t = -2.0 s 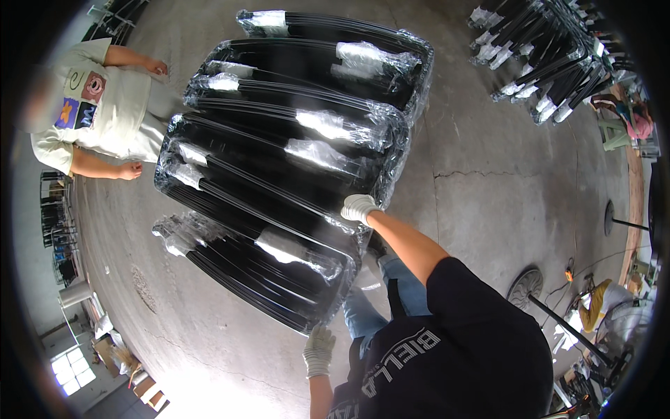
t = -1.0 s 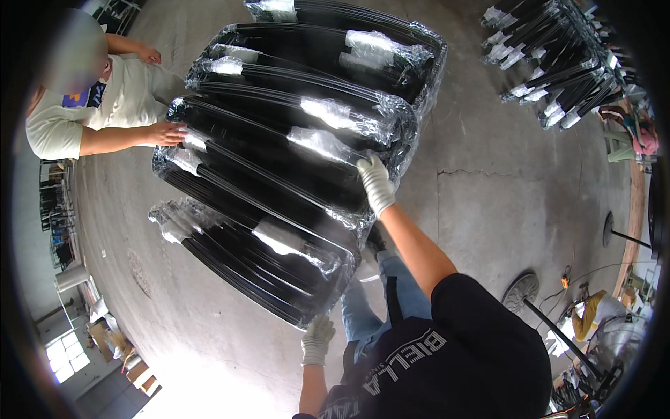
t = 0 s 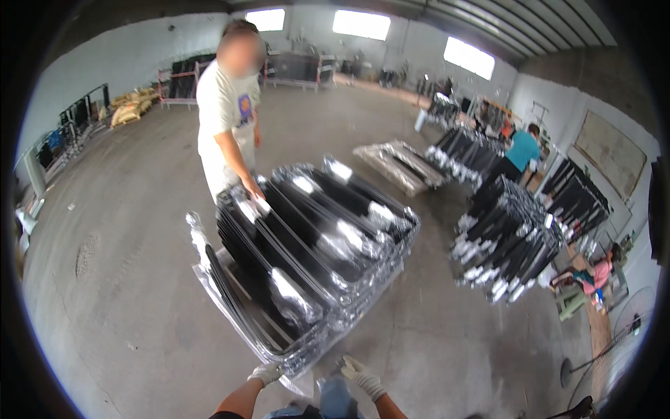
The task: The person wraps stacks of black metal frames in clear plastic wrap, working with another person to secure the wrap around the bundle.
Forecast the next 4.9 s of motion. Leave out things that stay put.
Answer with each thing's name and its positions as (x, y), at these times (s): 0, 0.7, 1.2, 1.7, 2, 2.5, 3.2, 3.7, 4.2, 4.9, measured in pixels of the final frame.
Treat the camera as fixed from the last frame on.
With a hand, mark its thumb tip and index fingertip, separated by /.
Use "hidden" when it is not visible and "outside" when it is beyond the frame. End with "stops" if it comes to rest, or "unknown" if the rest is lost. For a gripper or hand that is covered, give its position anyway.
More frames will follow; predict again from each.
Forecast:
left hand: (282, 374)/(280, 366) (237, 400)/(240, 401) (236, 407)/(239, 409) outside (241, 410)/(245, 412) (247, 418)/outside (243, 404)/(248, 407) (183, 342)/(204, 328) (246, 324)/(267, 314) (314, 270)/(310, 277)
right hand: (342, 368)/(343, 358) (319, 374)/(311, 366) (324, 380)/(314, 369) (334, 371)/(326, 367) (336, 364)/(329, 359) (340, 360)/(333, 356) (327, 358)/(319, 354) (357, 305)/(340, 302) (411, 297)/(398, 296) (449, 323)/(444, 318)

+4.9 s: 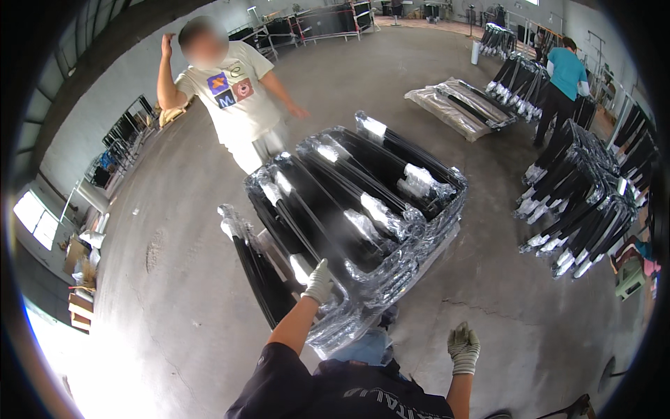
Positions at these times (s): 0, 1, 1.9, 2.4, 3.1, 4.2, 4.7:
left hand: (322, 259)/(325, 263) (351, 270)/(332, 263) (347, 288)/(345, 285) (344, 267)/(333, 273) (359, 287)/(342, 292) (347, 282)/(345, 284) (353, 281)/(357, 290)
right hand: (473, 331)/(468, 325) (456, 256)/(449, 253) (398, 247)/(405, 219) (396, 241)/(406, 220) (400, 252)/(403, 231) (405, 273)/(400, 270) (412, 282)/(410, 283)

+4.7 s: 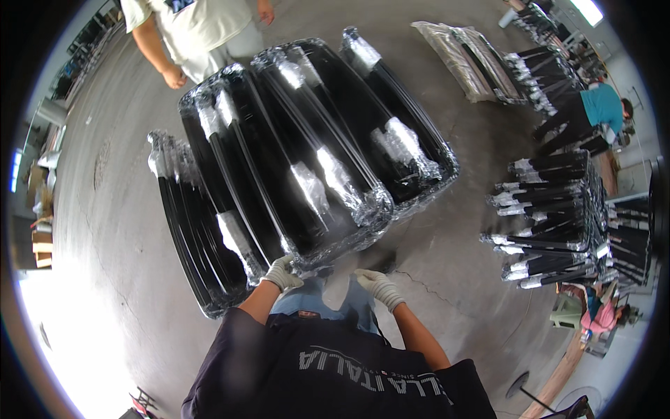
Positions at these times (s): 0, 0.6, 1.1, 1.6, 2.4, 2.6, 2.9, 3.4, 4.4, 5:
left hand: (292, 256)/(296, 263) (318, 245)/(323, 247) (309, 237)/(315, 238) (308, 236)/(314, 237) (309, 240)/(315, 241) (308, 242)/(313, 242) (307, 240)/(313, 241) (305, 239)/(310, 239) (302, 235)/(307, 235) (297, 223)/(302, 223)
right hand: (358, 277)/(357, 274) (351, 265)/(351, 262) (350, 253)/(349, 254) (348, 254)/(347, 255) (345, 257)/(344, 258) (344, 260)/(344, 258) (343, 260)/(343, 258) (342, 256)/(341, 252) (341, 252)/(340, 250) (341, 245)/(340, 244)

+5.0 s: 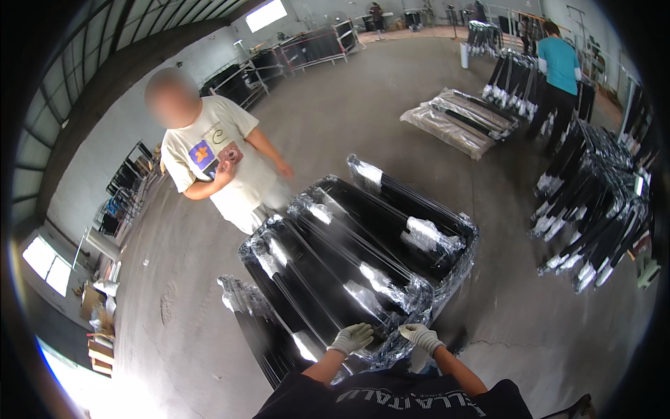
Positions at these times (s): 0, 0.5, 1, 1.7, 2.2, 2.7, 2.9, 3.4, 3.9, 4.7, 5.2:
roll of clear plastic wrap: (639, 185) (639, 185) (639, 185) (639, 185) (639, 185) (639, 185) (639, 185) (639, 185) hidden hidden (573, 197)
left hand: (358, 324)/(362, 323) (329, 299)/(326, 298) (345, 337)/(352, 324) (369, 298)/(377, 300) (371, 283)/(378, 283) (403, 281)/(411, 281) (439, 283)/(444, 284) (489, 240)/(486, 231) (516, 245)/(514, 249) (546, 253)/(541, 247) (560, 228)/(546, 226)
right hand: (398, 330)/(398, 331) (441, 273)/(431, 271) (418, 298)/(408, 297) (419, 295)/(410, 288) (489, 278)/(477, 276) (584, 239)/(578, 238) (590, 216)/(583, 216) (568, 130)/(558, 118) (625, 179)/(629, 177) (607, 183)/(608, 176) (570, 196)/(562, 186)

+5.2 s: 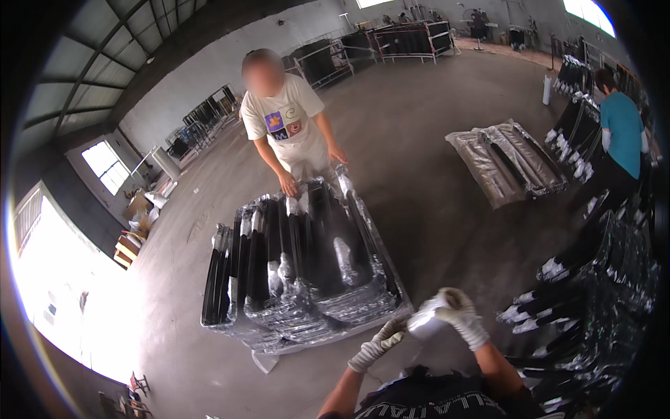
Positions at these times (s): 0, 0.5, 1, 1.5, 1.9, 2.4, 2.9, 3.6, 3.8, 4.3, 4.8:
roll of clear plastic wrap: (427, 318) (302, 329) (225, 298) (221, 260) (212, 258) (209, 264) (217, 277) (218, 290) stops
left hand: (398, 335)/(401, 321) (302, 341)/(320, 330) (246, 319)/(249, 313) (221, 264)/(213, 262) (212, 263)/(210, 262) (207, 262)/(207, 263) (212, 271)/(215, 272) (211, 279)/(218, 280) (210, 280)/(217, 281) (210, 281)/(213, 280) (214, 285)/(215, 281)
right hand: (440, 314)/(444, 295) (283, 349)/(282, 311) (208, 271)/(208, 251) (221, 256)/(225, 253) (212, 257)/(219, 250) (208, 262)/(218, 256) (216, 271)/(226, 269) (217, 280)/(226, 283) (218, 280)/(225, 284) (217, 282)/(225, 284) (223, 285)/(231, 286)

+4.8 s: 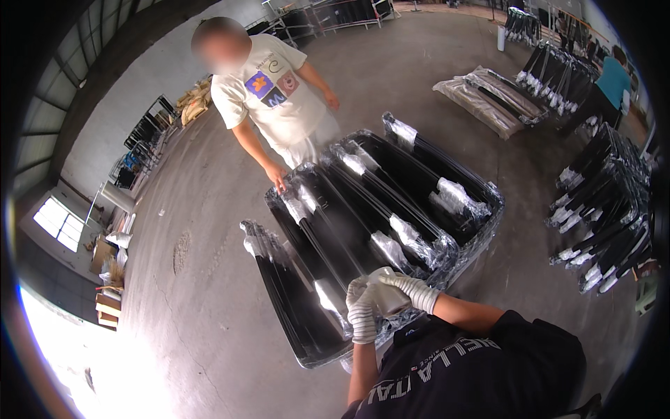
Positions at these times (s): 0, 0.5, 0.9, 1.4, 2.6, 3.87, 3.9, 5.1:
roll of clear plastic wrap: (387, 291) (434, 279) (464, 299) (462, 289) (448, 290) (441, 296) stops
left hand: (374, 284)/(366, 278) (423, 275)/(416, 267) (465, 297)/(457, 286) (446, 308)/(438, 294) (443, 289)/(435, 280) (422, 305)/(417, 291) (421, 305)/(417, 291) (418, 296)/(418, 291)
right hand: (383, 276)/(380, 276) (430, 267)/(423, 264) (459, 285)/(451, 280) (460, 271)/(450, 266) (458, 274)/(451, 260) (452, 282)/(444, 269) (452, 282)/(444, 269) (450, 282)/(442, 274)

